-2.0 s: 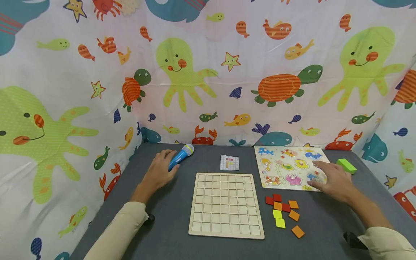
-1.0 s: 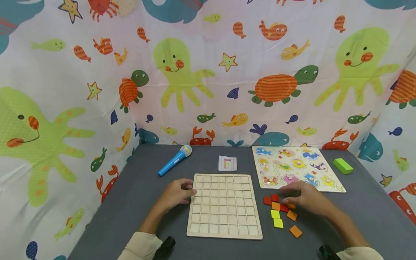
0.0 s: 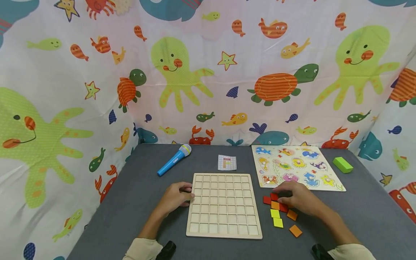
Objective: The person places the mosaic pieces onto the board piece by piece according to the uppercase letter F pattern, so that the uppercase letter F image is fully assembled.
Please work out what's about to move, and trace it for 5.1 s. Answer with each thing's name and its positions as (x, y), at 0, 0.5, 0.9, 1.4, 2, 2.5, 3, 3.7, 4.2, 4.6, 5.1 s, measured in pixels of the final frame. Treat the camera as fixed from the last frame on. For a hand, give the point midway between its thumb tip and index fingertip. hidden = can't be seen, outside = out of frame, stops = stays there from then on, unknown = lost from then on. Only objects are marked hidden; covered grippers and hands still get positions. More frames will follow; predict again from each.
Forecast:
red square mosaic tile: (274, 196) (275, 197) (275, 196) (270, 194) (260, 192) (250, 190) (241, 189) (230, 189) (224, 187) (219, 186) (216, 185)
right hand: (274, 195) (273, 195) (274, 196) (269, 193) (260, 191) (250, 190) (242, 189) (231, 188) (225, 186) (221, 185) (218, 184)

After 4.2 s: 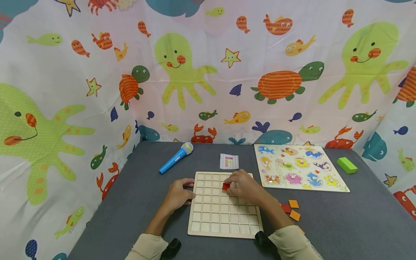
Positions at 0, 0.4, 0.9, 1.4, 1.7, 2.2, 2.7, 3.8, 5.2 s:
red square mosaic tile: (226, 186) (221, 185) (218, 184) stops
right hand: (227, 186) (223, 184) (219, 183) (217, 182) (217, 182) (218, 182) (226, 181) (259, 187) (268, 200)

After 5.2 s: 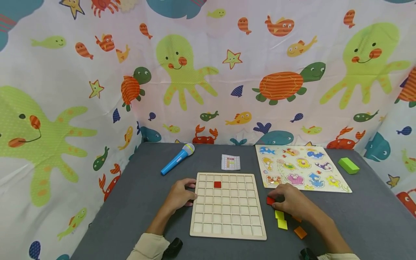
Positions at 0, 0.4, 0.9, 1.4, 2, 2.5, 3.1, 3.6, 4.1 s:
red square mosaic tile: (270, 201) (269, 200) (266, 197) (257, 191) (245, 186) (236, 184) (229, 183) (227, 183) (225, 184)
right hand: (270, 201) (268, 201) (265, 197) (257, 191) (245, 186) (237, 183) (231, 182) (228, 183) (227, 182)

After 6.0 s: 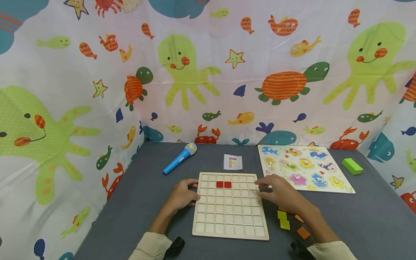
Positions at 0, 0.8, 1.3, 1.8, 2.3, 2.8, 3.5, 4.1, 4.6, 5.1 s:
red square mosaic tile: (291, 209) (291, 209) (291, 209) (291, 209) (291, 210) (287, 204) (268, 195) (256, 190) (248, 186) (242, 184)
right hand: (257, 188) (283, 202) (288, 207) (290, 209) (290, 209) (285, 204) (268, 194) (256, 190) (249, 186) (243, 184)

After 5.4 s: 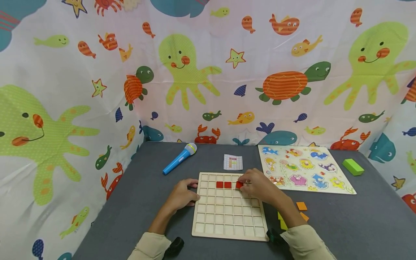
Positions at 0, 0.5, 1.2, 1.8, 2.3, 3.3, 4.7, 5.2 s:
right hand: (240, 185) (238, 185) (237, 184) (240, 183) (252, 184) (283, 193) (300, 203) (301, 205)

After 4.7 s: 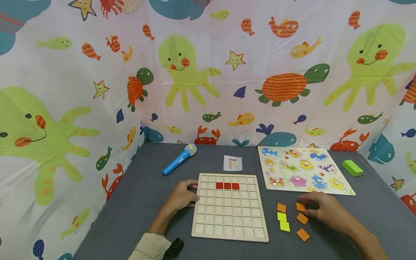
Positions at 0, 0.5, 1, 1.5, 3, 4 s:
orange square mosaic tile: (300, 207) (301, 207) (297, 203) (282, 199) (246, 195) (226, 194)
right hand: (300, 204) (300, 206) (295, 203) (280, 198) (246, 194) (228, 193)

